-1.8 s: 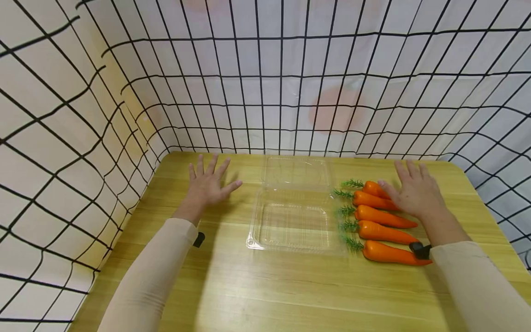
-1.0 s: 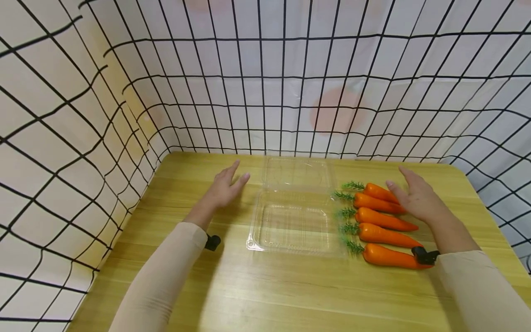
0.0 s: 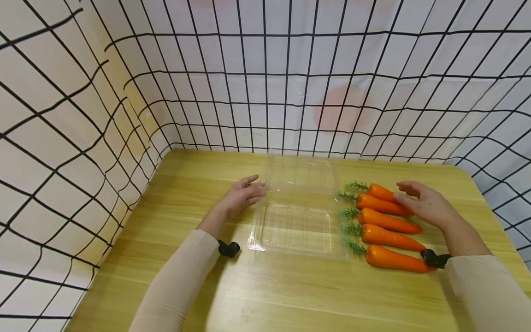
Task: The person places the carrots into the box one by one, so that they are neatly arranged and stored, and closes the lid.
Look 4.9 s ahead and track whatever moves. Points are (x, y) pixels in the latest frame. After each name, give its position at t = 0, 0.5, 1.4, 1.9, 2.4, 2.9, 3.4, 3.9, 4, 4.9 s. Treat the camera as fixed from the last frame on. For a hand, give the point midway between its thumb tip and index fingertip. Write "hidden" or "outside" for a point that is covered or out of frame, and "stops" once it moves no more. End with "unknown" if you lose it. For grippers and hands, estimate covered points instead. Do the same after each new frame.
clear plastic clamshell box: (299, 206) (299, 205) (300, 204) (299, 199) (300, 195) (300, 193) (300, 188) stops
orange toy carrot: (386, 195) (385, 195) (385, 194) (390, 189) (376, 187) (342, 197) (323, 205) (306, 213) (305, 215) (300, 223)
left hand: (263, 181) (268, 183) (268, 179) (267, 175) (269, 173) (268, 171) stops
right hand: (397, 189) (393, 195) (394, 194) (399, 190) (386, 190) (351, 198) (331, 207) (314, 213) (313, 215) (309, 221)

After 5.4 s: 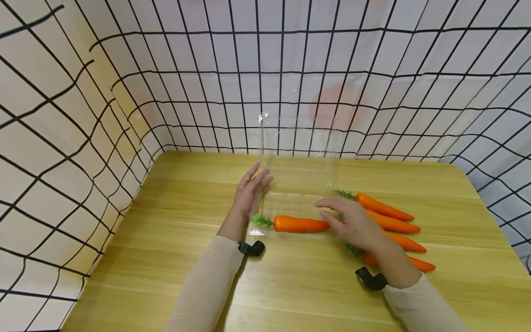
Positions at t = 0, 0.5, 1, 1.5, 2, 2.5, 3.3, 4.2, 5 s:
orange toy carrot: (381, 207) (381, 207) (381, 207) (375, 205) (381, 199) (378, 188) (351, 192) (326, 198) (300, 211)
right hand: (322, 209) (375, 192) (386, 203) (384, 206) (390, 201) (389, 192) (365, 194) (337, 200) (309, 210)

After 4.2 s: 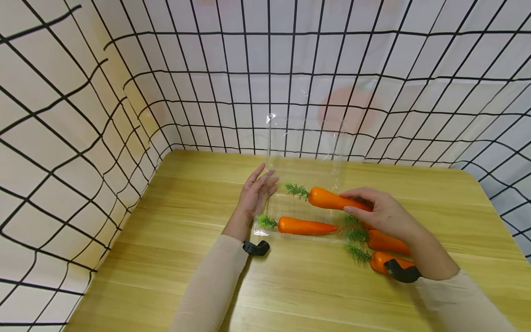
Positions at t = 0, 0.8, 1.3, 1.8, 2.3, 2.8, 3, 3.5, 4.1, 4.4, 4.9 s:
orange toy carrot: (333, 201) (306, 214) stops
right hand: (344, 203) (315, 213) (312, 213) (314, 214) (314, 215) (339, 202) (351, 201) (379, 207) (395, 220) (396, 222) (397, 224)

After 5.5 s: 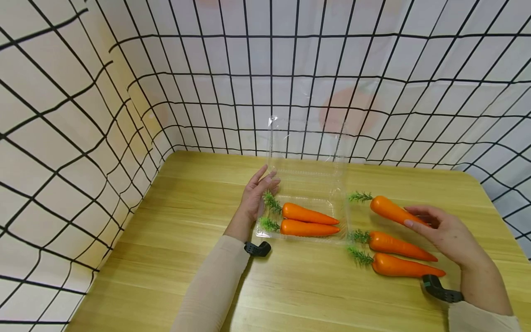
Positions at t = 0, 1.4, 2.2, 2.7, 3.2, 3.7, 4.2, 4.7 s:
orange toy carrot: (395, 213) (358, 199) (313, 195) (307, 194) (306, 198) stops
right hand: (407, 215) (374, 201) (327, 196) (317, 195) (315, 200) (316, 200) (319, 200) (343, 200)

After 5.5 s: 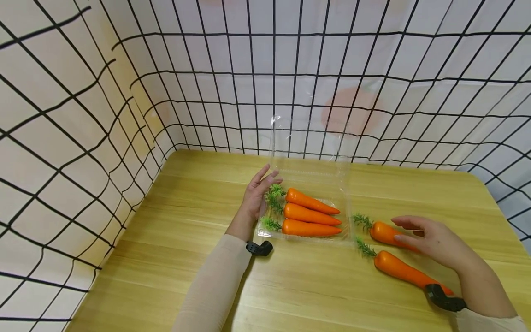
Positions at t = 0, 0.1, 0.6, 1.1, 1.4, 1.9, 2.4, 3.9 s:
orange toy carrot: (394, 237) (394, 237) (393, 236) (396, 224) (387, 213) (350, 213) (321, 213) (308, 217)
right hand: (393, 227) (394, 230) (395, 237) (398, 223) (389, 214) (353, 213) (327, 215) (330, 215)

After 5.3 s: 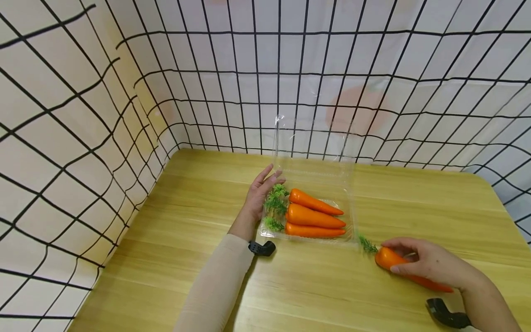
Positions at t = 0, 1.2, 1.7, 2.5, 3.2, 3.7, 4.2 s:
clear plastic clamshell box: (311, 186) (311, 186) (311, 185) (311, 173) (310, 179) (310, 181) (311, 184)
orange toy carrot: (401, 265) (379, 218) (354, 206) (325, 193) (311, 197) (309, 200) (315, 203)
right hand: (387, 255) (373, 210) (350, 203) (319, 188) (307, 196) (308, 199) (335, 182)

